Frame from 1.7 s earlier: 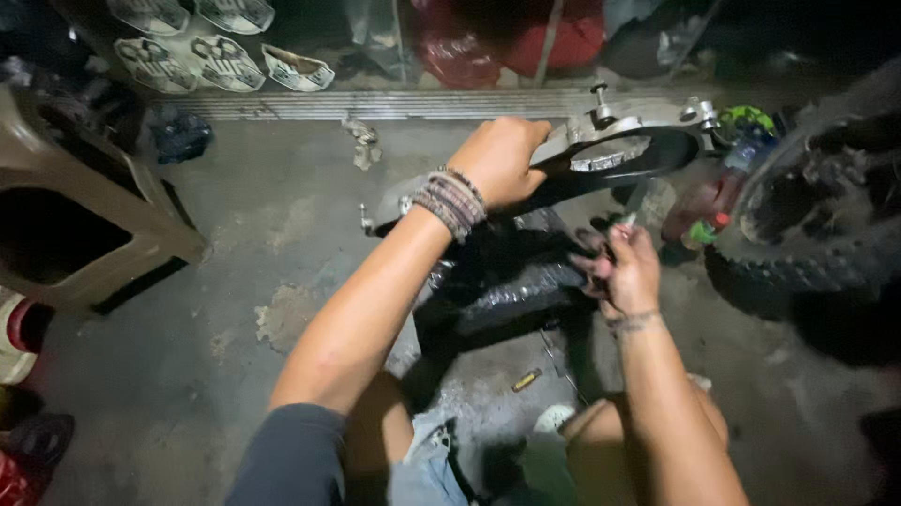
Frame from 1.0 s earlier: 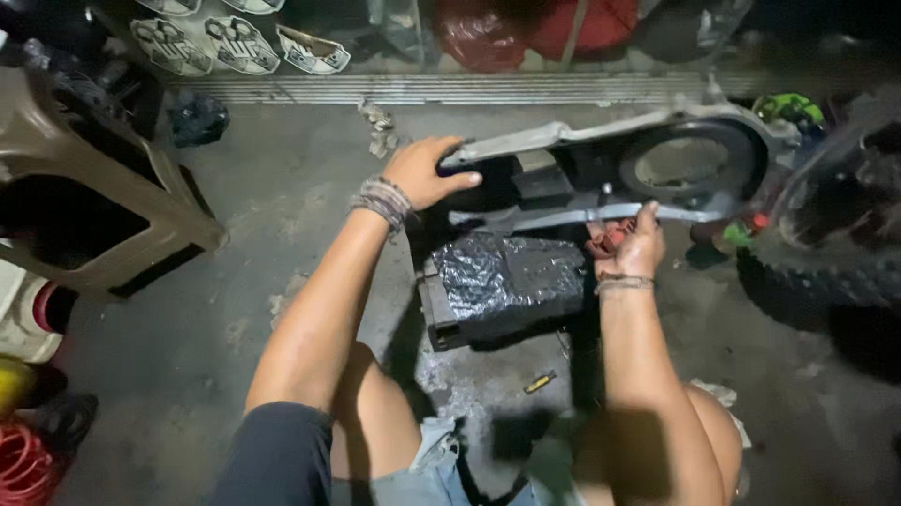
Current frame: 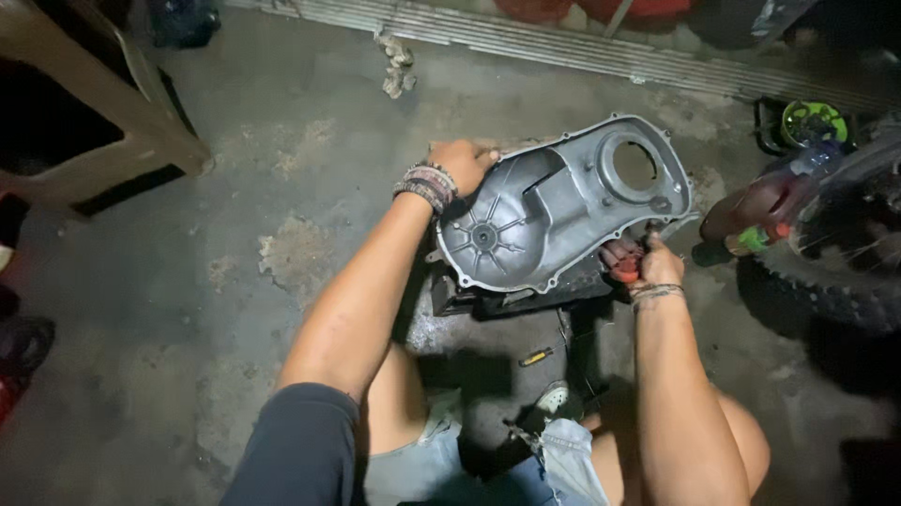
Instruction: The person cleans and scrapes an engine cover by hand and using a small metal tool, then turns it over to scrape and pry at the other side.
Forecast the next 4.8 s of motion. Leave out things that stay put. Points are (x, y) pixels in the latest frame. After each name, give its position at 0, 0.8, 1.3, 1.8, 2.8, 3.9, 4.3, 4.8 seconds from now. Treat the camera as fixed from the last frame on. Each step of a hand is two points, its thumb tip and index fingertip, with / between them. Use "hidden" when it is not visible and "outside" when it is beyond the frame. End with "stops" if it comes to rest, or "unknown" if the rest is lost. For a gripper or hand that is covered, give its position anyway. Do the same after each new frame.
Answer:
wire brush with red handle: (645, 253) (530, 209) (527, 217) (534, 236) (525, 223) (537, 231) (580, 192) (542, 251)
left hand: (496, 155)/(483, 155) (473, 168)/(471, 164) (480, 178)/(480, 167) (466, 178)/(460, 175) (480, 177)/(475, 182) (474, 182)/(475, 184) (474, 177)/(479, 174) (469, 174)/(465, 184)
right hand: (654, 232)/(634, 238) (548, 272)/(536, 231) (546, 274)/(536, 238) (565, 300)/(545, 257) (560, 246)/(551, 238) (591, 246)/(589, 245) (651, 221)/(610, 191) (592, 288)/(555, 249)

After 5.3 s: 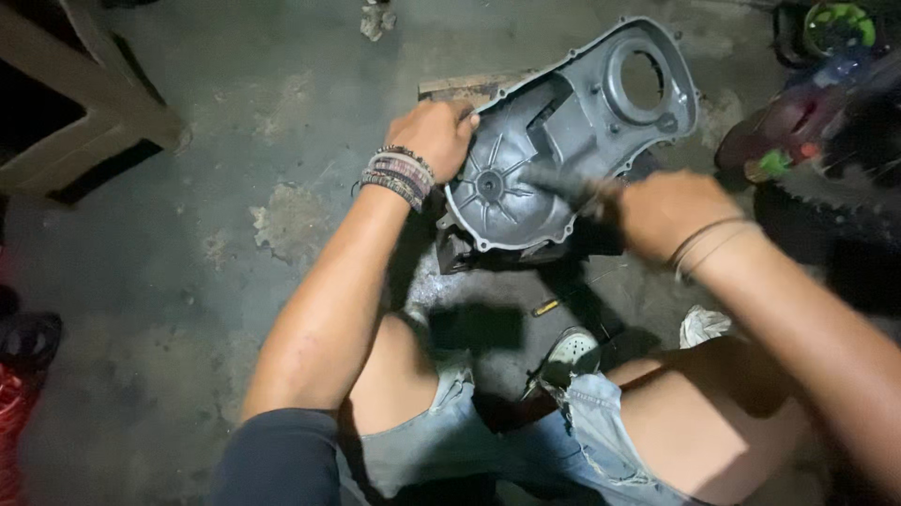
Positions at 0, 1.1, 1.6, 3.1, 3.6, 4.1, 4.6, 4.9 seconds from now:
wire brush with red handle: (572, 188) (636, 291) (649, 294) stops
metal T-handle tool: hidden hidden hidden (621, 165) (607, 109) (605, 120) (616, 120) (622, 121)
left hand: (476, 117)/(465, 127) (660, 235)/(658, 208) (655, 248)/(645, 229) (463, 93)/(442, 114) (459, 108)/(447, 125) (458, 109)/(436, 121) (458, 104)/(440, 126) (463, 108)/(443, 137)
right hand: (627, 221)/(632, 222) (627, 311)/(624, 313) (617, 295)/(616, 296) (622, 148)/(614, 118) (591, 102)/(604, 126) (589, 114)/(587, 118) (593, 127)/(585, 125) (604, 122)/(595, 121)

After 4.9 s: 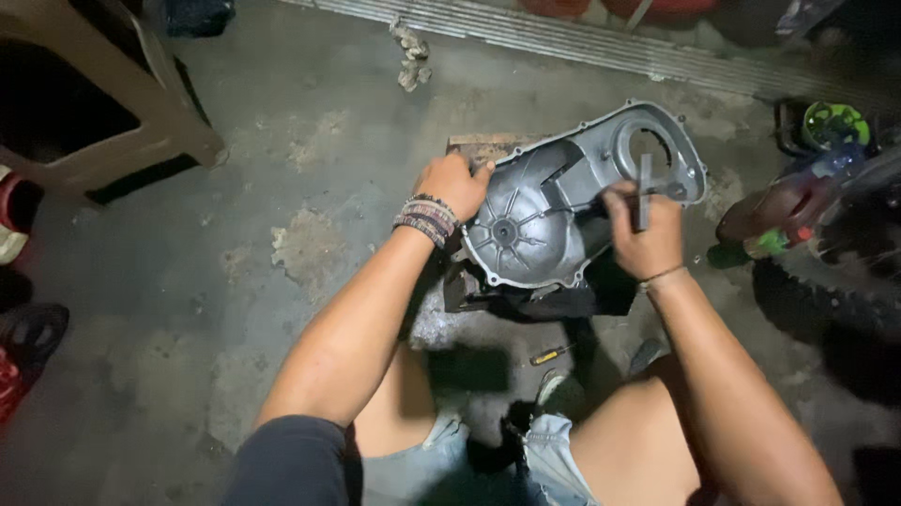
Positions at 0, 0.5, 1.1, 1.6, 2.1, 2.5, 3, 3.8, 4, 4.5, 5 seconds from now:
metal T-handle tool: (628, 195) (620, 201) (612, 202) (613, 212) (610, 201) (615, 205) (602, 227) (625, 251) (665, 256) (690, 292) (702, 288)
left hand: (486, 167)/(463, 189) (488, 168)/(461, 185) (486, 172)/(463, 189) (490, 173)/(467, 188) (490, 176)/(470, 192) (491, 171)/(467, 189) (490, 176)/(467, 188) (490, 172)/(463, 189) (492, 174)/(467, 192) (503, 182)/(476, 200) (503, 186)/(482, 190)
right hand: (612, 194)/(604, 193) (608, 199)/(601, 198) (596, 201)/(590, 205) (595, 206)/(588, 206) (596, 201)/(593, 202) (599, 204)/(593, 205) (584, 221)/(580, 220) (592, 241)/(594, 251) (626, 241)/(614, 250) (660, 270)/(643, 282) (658, 271)/(645, 282)

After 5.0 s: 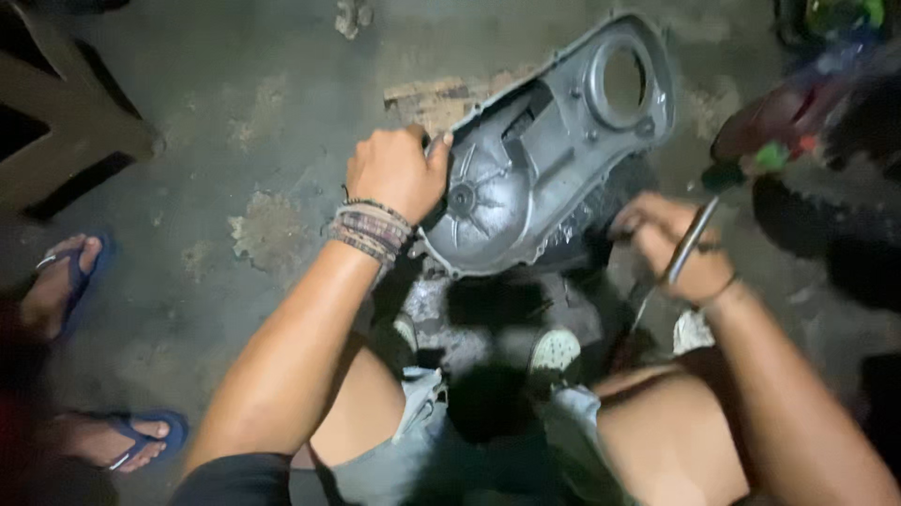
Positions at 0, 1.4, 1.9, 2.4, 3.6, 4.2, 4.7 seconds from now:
metal T-handle tool: (679, 240) (650, 297) (653, 304) (655, 299) (632, 307) (646, 230) (628, 99)
right hand: (629, 226)/(616, 239) (590, 293)/(605, 305) (594, 301)/(596, 299) (593, 277)/(603, 292) (591, 285)/(592, 295) (597, 205)/(591, 216) (593, 88)/(597, 102)

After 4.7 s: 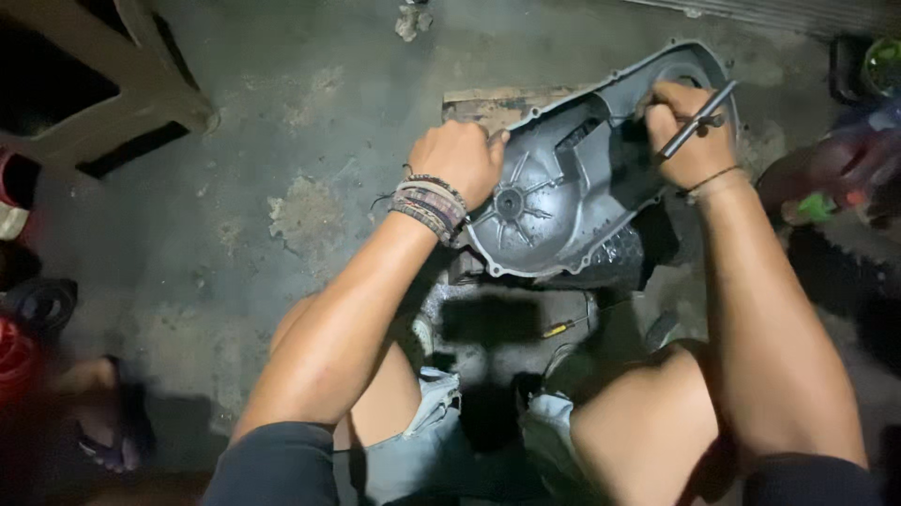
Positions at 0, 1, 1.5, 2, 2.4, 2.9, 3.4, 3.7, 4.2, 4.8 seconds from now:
metal T-handle tool: (693, 119) (714, 95) (703, 120) (690, 103) (716, 100) (687, 94) (664, 102) (667, 108) (654, 92) (685, 111)
left hand: (505, 136)/(476, 161) (511, 133)/(483, 158) (516, 136)/(489, 164) (519, 144)/(494, 170) (499, 128)/(472, 160) (493, 127)/(463, 161) (488, 133)/(466, 155) (493, 135)/(474, 153) (487, 127)/(471, 151) (514, 141)/(486, 159)
right hand: (658, 105)/(659, 119) (671, 86)/(670, 101) (667, 99)/(675, 122) (651, 101)/(654, 120) (669, 86)/(662, 98) (654, 77)/(651, 101) (626, 96)/(615, 99) (638, 94)/(627, 98) (621, 83)/(612, 89) (654, 101)/(649, 93)

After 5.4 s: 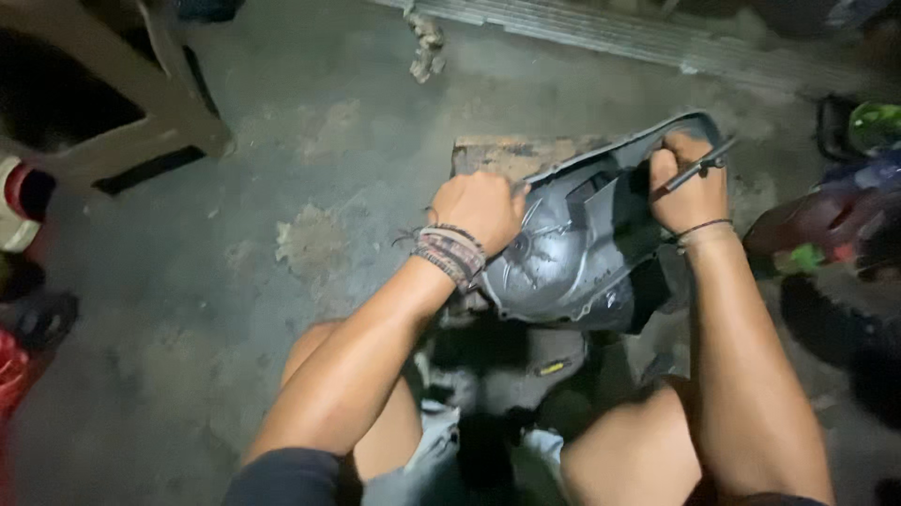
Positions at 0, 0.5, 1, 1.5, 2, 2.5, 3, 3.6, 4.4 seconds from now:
gray metal engine cover: (598, 225) (601, 225) (603, 224) (602, 220) (601, 218) (602, 223) (602, 220) (602, 203) (603, 211)
metal T-handle tool: (695, 166) (695, 176) (696, 177) (677, 177) (686, 180) (684, 182) (648, 177) (607, 247) (622, 269)
left hand: (524, 196)/(497, 206) (519, 199)/(493, 209) (521, 201)/(494, 208) (517, 197)/(496, 205) (519, 191)/(494, 201) (513, 194)/(492, 203) (511, 178)/(490, 192) (467, 166)/(455, 174) (481, 176)/(472, 162)
right hand: (660, 158)/(655, 167) (662, 164)/(653, 171) (662, 164)/(656, 168) (650, 171)/(643, 171) (661, 168)/(650, 162) (656, 164)/(649, 161) (618, 164)/(612, 155) (577, 230)/(571, 232) (593, 252)/(579, 243)

